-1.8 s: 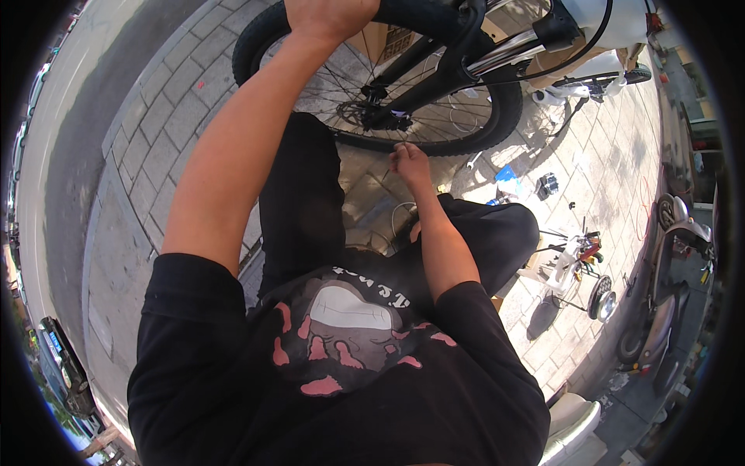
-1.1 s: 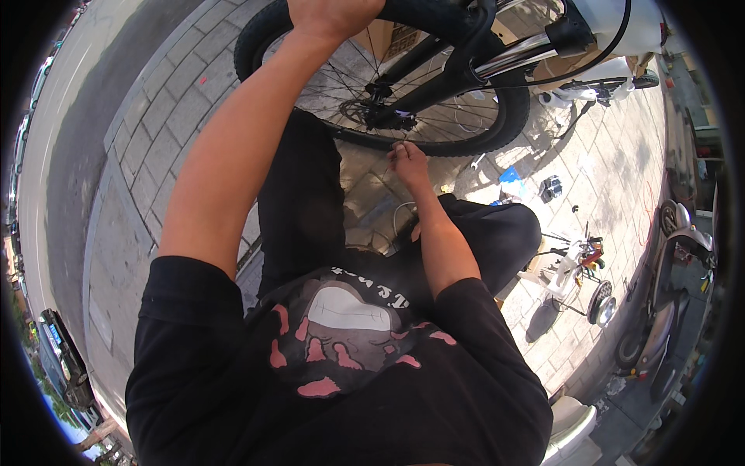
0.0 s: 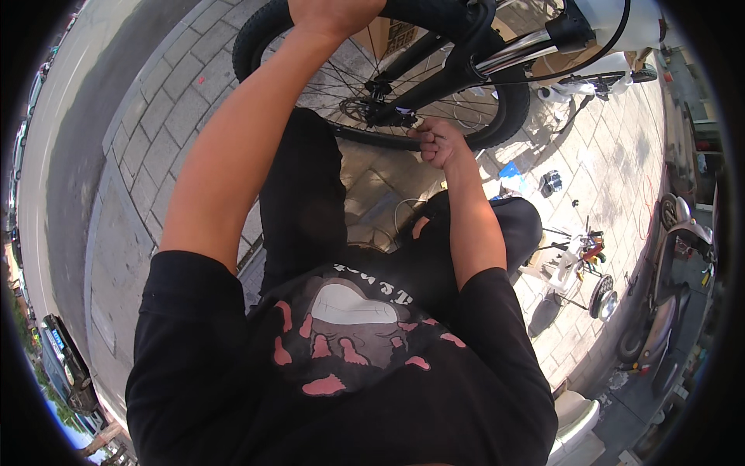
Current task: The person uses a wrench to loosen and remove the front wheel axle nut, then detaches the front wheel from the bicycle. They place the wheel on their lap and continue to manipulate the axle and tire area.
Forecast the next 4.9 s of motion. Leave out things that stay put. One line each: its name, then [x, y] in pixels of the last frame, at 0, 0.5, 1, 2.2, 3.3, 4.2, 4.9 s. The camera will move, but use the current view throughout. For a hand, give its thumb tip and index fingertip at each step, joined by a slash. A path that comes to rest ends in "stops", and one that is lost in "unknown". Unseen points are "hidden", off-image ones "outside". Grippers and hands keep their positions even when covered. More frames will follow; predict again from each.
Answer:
silver hex wrench: [421, 132] [402, 158] [406, 143] [423, 136] [414, 137] [407, 131] [431, 128]
right hand: [421, 130]/[418, 133] [404, 144]/[400, 145] [404, 144]/[398, 145] [422, 132]/[421, 136] [407, 135]/[404, 138] [405, 134]/[400, 137] [421, 124]/[427, 128]

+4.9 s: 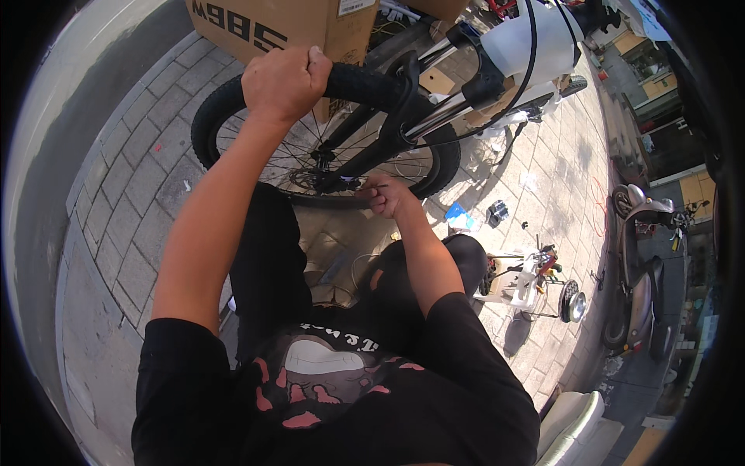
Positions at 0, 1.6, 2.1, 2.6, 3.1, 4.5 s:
white mountain bike with black fork and wheels: [413, 122] [412, 118] [410, 119] [416, 120] [415, 119] [378, 145]
silver hex wrench: [375, 186] [356, 194] [356, 187] [361, 192] [355, 194] [373, 189]
left hand: [319, 51]/[307, 65] [321, 41]/[307, 60] [322, 42]/[307, 62] [322, 44]/[308, 61] [323, 44]/[308, 62] [313, 37]/[298, 50]
right hand: [365, 184]/[371, 187] [354, 192]/[350, 188] [355, 189]/[352, 186] [354, 190]/[356, 185] [350, 193]/[348, 193] [374, 184]/[374, 186]

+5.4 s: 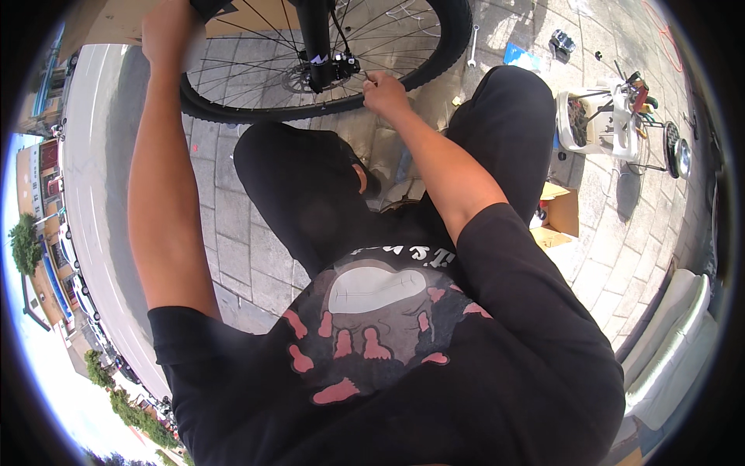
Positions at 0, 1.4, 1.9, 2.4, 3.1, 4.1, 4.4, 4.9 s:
white mountain bike with black fork and wheels: [317, 23] [303, 5] outside outside [310, 3] [304, 4] stops
silver hex wrench: [369, 78] [362, 84] [370, 84] [375, 52] [378, 98] [364, 87] stops
left hand: outside/[175, 0] outside/[181, 0] outside/[198, 1] outside/[195, 3] outside/[185, 3] stops
right hand: [366, 83]/[366, 81] [361, 85]/[359, 81] [367, 83]/[367, 95] [367, 49]/[372, 56] [375, 95]/[373, 101] [364, 87]/[363, 85] stops

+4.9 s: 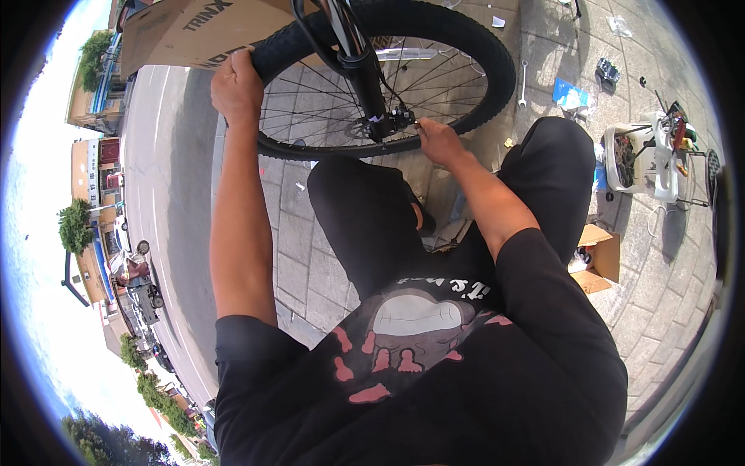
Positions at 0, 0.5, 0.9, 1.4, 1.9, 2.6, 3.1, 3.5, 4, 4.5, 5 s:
white mountain bike with black fork and wheels: [357, 58] [364, 54] [365, 59] [368, 56] [361, 55] [357, 61] [357, 63] [358, 57] [360, 62] [362, 40] outside
silver hex wrench: [420, 127] [425, 141] [420, 107] [433, 131] [420, 132] [419, 124] [418, 126] [420, 130] [422, 133] [433, 126] [533, 124]
left hand: [244, 50]/[247, 49] [289, 11]/[288, 28] [288, 14]/[284, 31] [284, 10]/[280, 30] [284, 16]/[280, 31] [282, 15]/[277, 31] [281, 20]/[278, 39] [283, 16]/[280, 33] [282, 20]/[282, 38] [307, 17]/[296, 24] [328, 42]/[304, 17]
right hand: [420, 130]/[420, 127] [421, 145]/[424, 148] [419, 103]/[418, 106] [432, 120]/[429, 125] [420, 139]/[420, 139] [420, 129]/[419, 124] [421, 131]/[419, 125] [418, 135]/[421, 137] [418, 139]/[422, 146] [432, 134]/[434, 140] [578, 54]/[524, 47]

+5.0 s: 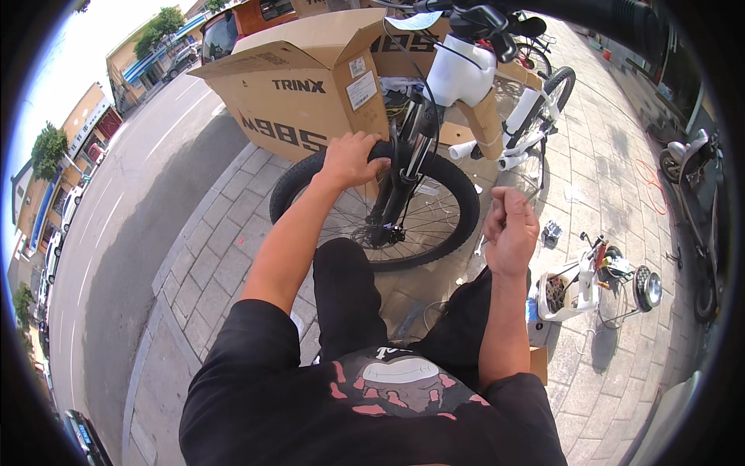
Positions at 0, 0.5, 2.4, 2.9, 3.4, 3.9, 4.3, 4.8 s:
white mountain bike with black fork and wheels: [448, 128] [433, 117] [392, 163] [377, 162] [358, 112] [328, 153] [364, 139] [399, 28]
silver hex wrench: [489, 227] outside [408, 229] [401, 237] [415, 209] [402, 203] [422, 208] [424, 226]
left hand: [383, 164]/[376, 140] [363, 161]/[353, 141] [84, 141]/[90, 171] [112, 187]/[81, 175] [175, 153]/[130, 130] [227, 119]/[224, 83] [353, 103]/[349, 77] [396, 97]/[388, 77]
right hand: [514, 194]/[492, 192] outside [404, 231]/[411, 237] [402, 239]/[411, 244] [411, 206]/[416, 215] [400, 202]/[403, 216] [417, 207]/[419, 219] [424, 214]/[427, 220]

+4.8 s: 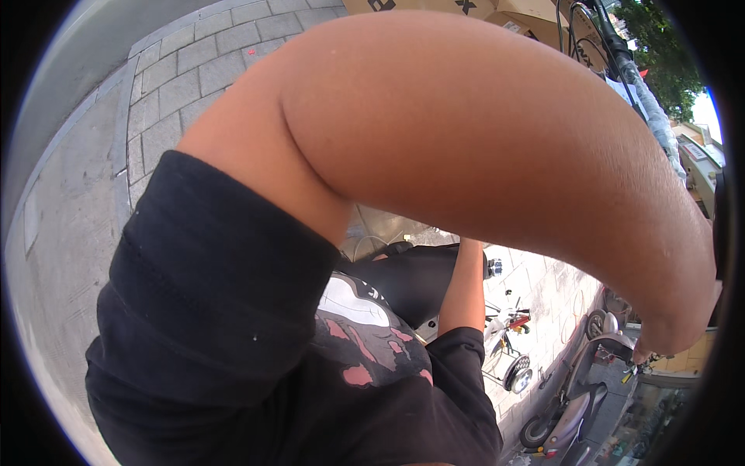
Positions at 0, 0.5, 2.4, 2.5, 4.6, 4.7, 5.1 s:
white mountain bike with black fork and wheels: [623, 93] [502, 117] [535, 142] [529, 140] [502, 137] stops
silver hex wrench: [447, 187] [434, 200] hidden hidden [408, 211] [407, 202] [405, 217]
left hand: [596, 138]/[603, 119] [424, 149]/[422, 160] outside outside unknown
right hand: [459, 180]/[452, 185] [433, 184]/[427, 193] [398, 174]/[399, 165] [398, 173]/[399, 164] [411, 178]/[405, 185] [409, 171]/[403, 177] [408, 185]/[407, 185]

